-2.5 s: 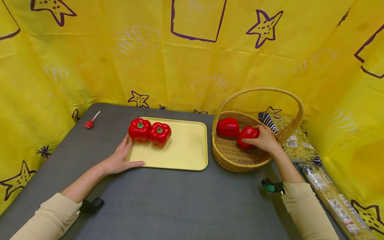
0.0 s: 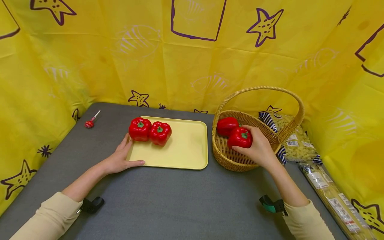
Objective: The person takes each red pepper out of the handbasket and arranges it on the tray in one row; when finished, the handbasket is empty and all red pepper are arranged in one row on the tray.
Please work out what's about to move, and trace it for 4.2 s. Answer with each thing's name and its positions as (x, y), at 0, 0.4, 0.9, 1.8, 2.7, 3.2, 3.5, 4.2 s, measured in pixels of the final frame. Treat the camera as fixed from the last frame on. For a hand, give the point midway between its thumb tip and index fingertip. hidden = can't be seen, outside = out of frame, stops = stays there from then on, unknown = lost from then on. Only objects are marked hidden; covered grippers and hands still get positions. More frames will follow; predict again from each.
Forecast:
red bell pepper: (240, 139) (236, 138) (231, 138) (218, 142) (201, 146) (191, 147) (186, 146) (180, 142)
right hand: (237, 137) (233, 137) (228, 137) (213, 141) (196, 145) (186, 146) (181, 146) (175, 141)

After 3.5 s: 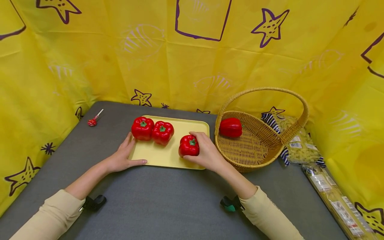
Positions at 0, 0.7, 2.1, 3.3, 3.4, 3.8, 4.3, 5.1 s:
red bell pepper: (189, 146) (182, 141) stops
right hand: (184, 146) (178, 140) (179, 135) (212, 138) (214, 139) (222, 139) (229, 137) (237, 129)

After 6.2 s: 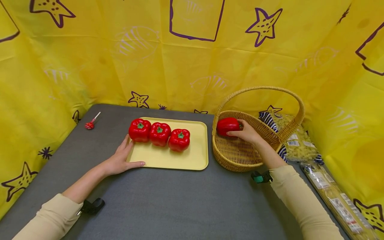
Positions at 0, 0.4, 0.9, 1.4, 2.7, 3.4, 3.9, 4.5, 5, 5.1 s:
red bell pepper: (228, 127) (228, 127) (228, 127) (229, 127) (232, 133) (231, 134) (224, 136) (206, 139) (200, 142) (200, 141)
right hand: (232, 126) (231, 126) (231, 126) (232, 125) (233, 131) (233, 133) (226, 136) (206, 140) (200, 142) (199, 142)

